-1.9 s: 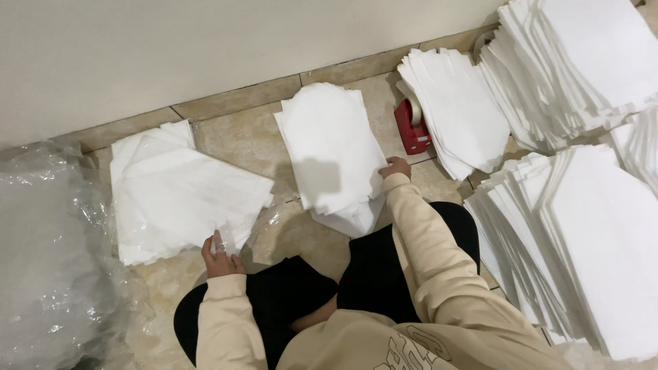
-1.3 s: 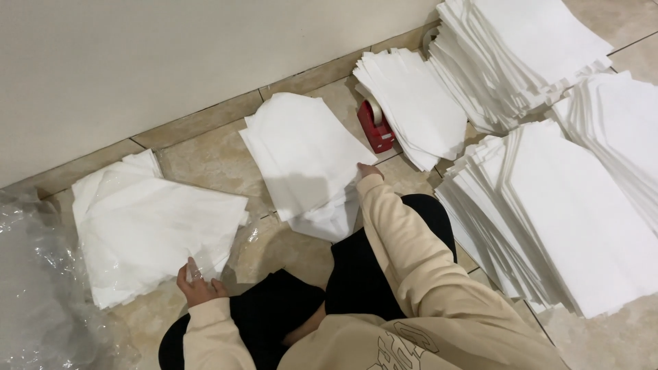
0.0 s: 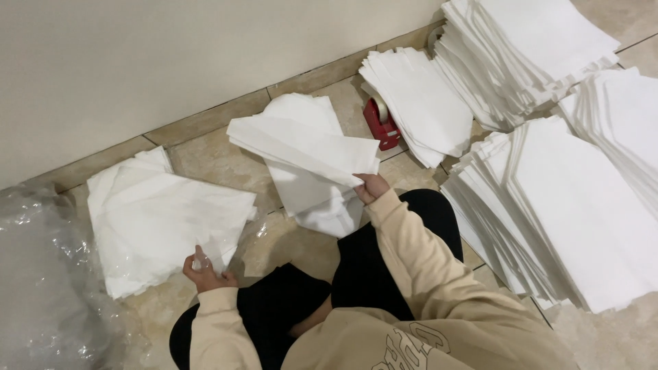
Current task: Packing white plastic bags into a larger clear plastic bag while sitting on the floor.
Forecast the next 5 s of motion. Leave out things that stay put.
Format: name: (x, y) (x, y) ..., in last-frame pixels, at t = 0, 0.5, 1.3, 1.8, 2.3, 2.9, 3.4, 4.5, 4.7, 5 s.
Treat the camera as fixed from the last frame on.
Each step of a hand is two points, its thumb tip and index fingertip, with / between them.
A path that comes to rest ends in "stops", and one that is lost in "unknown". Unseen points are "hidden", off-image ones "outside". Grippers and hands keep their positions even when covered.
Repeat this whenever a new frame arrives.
clear plastic packing bag: (181, 218) (168, 223) (159, 237) (162, 233) (158, 242) (154, 249) (140, 254) (139, 252) (139, 250) (168, 215)
folded white bag: (306, 149) (345, 224) (279, 248) (253, 256) (211, 243) (191, 237) (196, 230) (198, 224) (195, 225) (192, 205)
left hand: (220, 270)/(197, 247) (198, 265)/(167, 232) (194, 264)/(177, 248) (207, 278)/(206, 255) (204, 281)/(206, 274) (192, 298)/(206, 294) (180, 302)/(199, 302) (194, 303)/(201, 286) (198, 297)/(209, 287) (183, 286)/(183, 268)
right hand: (352, 172)/(353, 161) (413, 229)/(406, 230) (323, 250)/(329, 227) (304, 268)/(308, 243) (260, 246)/(271, 225) (215, 227)/(214, 221) (230, 234)/(230, 233) (238, 240)/(235, 253) (235, 231)/(231, 242) (227, 211)/(238, 208)

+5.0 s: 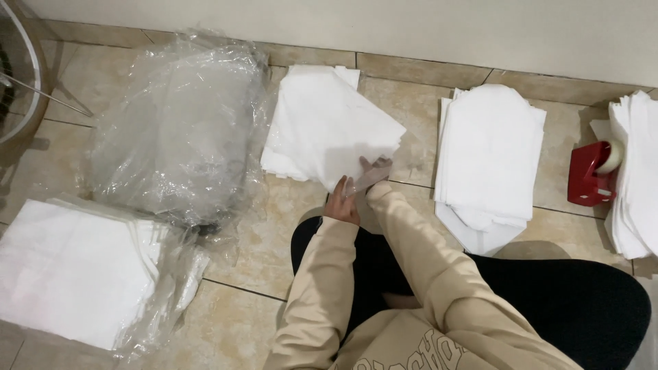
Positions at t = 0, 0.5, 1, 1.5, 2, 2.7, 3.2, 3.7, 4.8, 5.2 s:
clear plastic packing bag: (339, 132) (340, 133) (343, 133) (342, 135) (343, 135) (348, 137) (353, 136) stops
folded white bag: (491, 154) (491, 154) (491, 154) (491, 154) (491, 154) (491, 154) (491, 154) (498, 155) (514, 150) (515, 147)
left hand: (347, 198)/(354, 183) (356, 189)/(345, 170) (346, 200)/(342, 184) (344, 203)/(332, 175) (340, 204)/(326, 174) (356, 198)/(347, 178) (353, 201)/(347, 181) (349, 201)/(345, 176) (350, 200)/(344, 181) (359, 197)/(355, 180)
right hand: (367, 157)/(374, 160) (369, 184)/(379, 177) (369, 185)/(383, 166) (362, 192)/(380, 167) (368, 190)/(380, 162) (381, 202)/(382, 184) (498, 194)/(517, 192) (500, 209)/(534, 210) (544, 195)/(540, 199) (527, 184)/(561, 193)

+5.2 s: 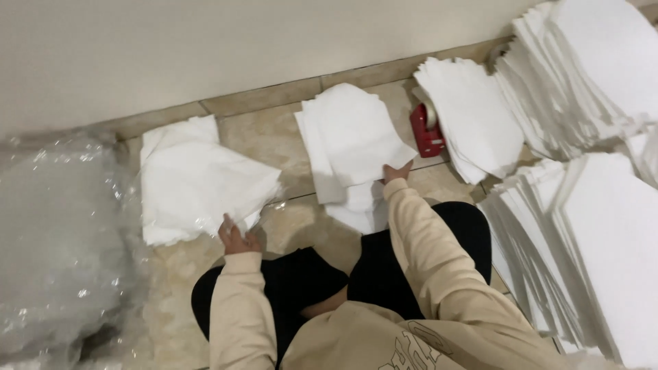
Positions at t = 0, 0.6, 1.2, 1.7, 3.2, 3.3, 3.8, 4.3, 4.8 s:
clear plastic packing bag: (216, 185) (206, 186) (203, 186) (197, 190) (169, 204) (170, 203) (178, 199) (215, 185) (206, 185)
folded white bag: (358, 136) (363, 212) (310, 225) (290, 214) (222, 194) (221, 193) (229, 189) (234, 183) (220, 184)
left hand: (245, 235)/(234, 221) (242, 232)/(216, 205) (245, 228)/(225, 207) (226, 242)/(221, 220) (201, 248)/(214, 254) (203, 247)/(216, 254) (212, 251)/(227, 256) (211, 252)/(219, 247) (234, 251)/(213, 226)
right hand: (383, 160)/(412, 157) (428, 219)/(424, 215) (369, 239)/(364, 222) (339, 229)/(344, 207) (270, 219)/(268, 212) (275, 220)/(267, 207) (259, 216)/(264, 207) (273, 194)/(282, 194) (243, 196)/(262, 192)

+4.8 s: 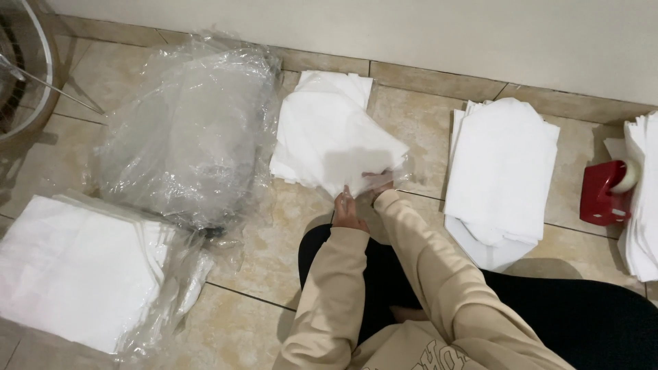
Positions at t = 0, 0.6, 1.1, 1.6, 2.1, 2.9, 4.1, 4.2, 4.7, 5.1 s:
clear plastic packing bag: (344, 144) (349, 145) (352, 145) (357, 146) (359, 146) (359, 147) (354, 146) (356, 145) (348, 147) (354, 150)
folded white bag: (502, 169) (502, 169) (502, 169) (500, 168) (508, 168) (527, 167) (468, 248) (460, 241) (413, 201) (383, 185)
left hand: (355, 219)/(349, 187) (363, 213)/(354, 194) (360, 211)/(348, 183) (359, 211)/(349, 183) (361, 211)/(350, 183) (361, 213)/(351, 183) (369, 210)/(361, 181) (371, 209)/(362, 182) (348, 205)/(346, 185) (368, 208)/(363, 196)
right hand: (362, 168)/(376, 170) (375, 181)/(379, 176) (477, 194)/(485, 189) (509, 225)/(541, 228) (544, 215)/(553, 220) (551, 198)/(585, 211) (515, 294)/(535, 268) (500, 285)/(522, 260) (470, 257)/(496, 238) (430, 229)/(449, 211)

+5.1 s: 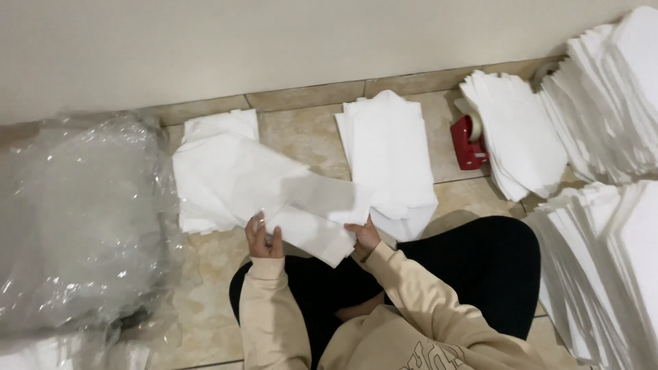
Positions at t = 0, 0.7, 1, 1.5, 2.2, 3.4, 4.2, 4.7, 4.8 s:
clear plastic packing bag: (243, 179) (231, 184) (223, 184) (225, 186) (229, 184) (231, 179) stops
folded white bag: (288, 200) (271, 189) (258, 190) (263, 184) (267, 181) (243, 180) hidden hidden hidden
left hand: (277, 228)/(268, 218) (270, 229)/(261, 220) (261, 233)/(259, 231) (258, 241)/(258, 231) (261, 239)/(258, 219) (262, 242)/(238, 220) (268, 240)/(245, 219) (265, 236)/(240, 218) (264, 236)/(241, 218)
right hand: (343, 224)/(354, 201) (300, 197)/(308, 184) (285, 193)/(288, 194) (289, 202)/(288, 198) (302, 193)/(310, 192) (276, 199)/(297, 183) (284, 211)/(294, 194) (379, 179)/(392, 171) (394, 185)/(416, 175)

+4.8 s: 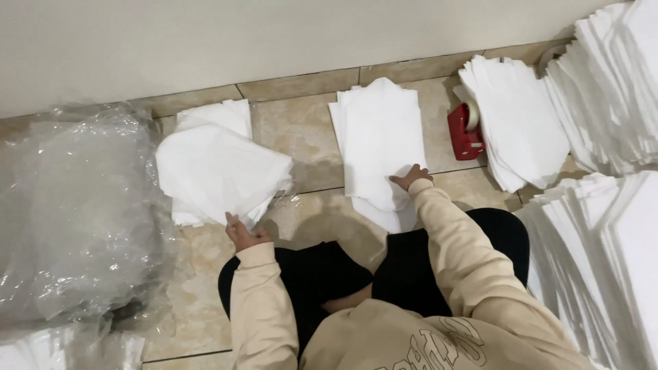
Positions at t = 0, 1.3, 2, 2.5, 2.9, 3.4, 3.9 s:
folded white bag: (382, 142) (412, 144) (406, 140) (402, 176) (386, 231) (332, 220) (329, 216)
left hand: (258, 231)/(235, 213) (254, 233)/(236, 217) (258, 227)/(235, 204) (264, 228)/(243, 203) (267, 228)/(243, 200) (233, 213)/(228, 208) (274, 223)/(240, 207)
right hand: (392, 178)/(415, 168) (439, 171)/(461, 187) (429, 174)/(446, 158) (455, 204)/(451, 197) (442, 250)/(438, 234) (378, 234)/(382, 211) (378, 235)/(383, 215)

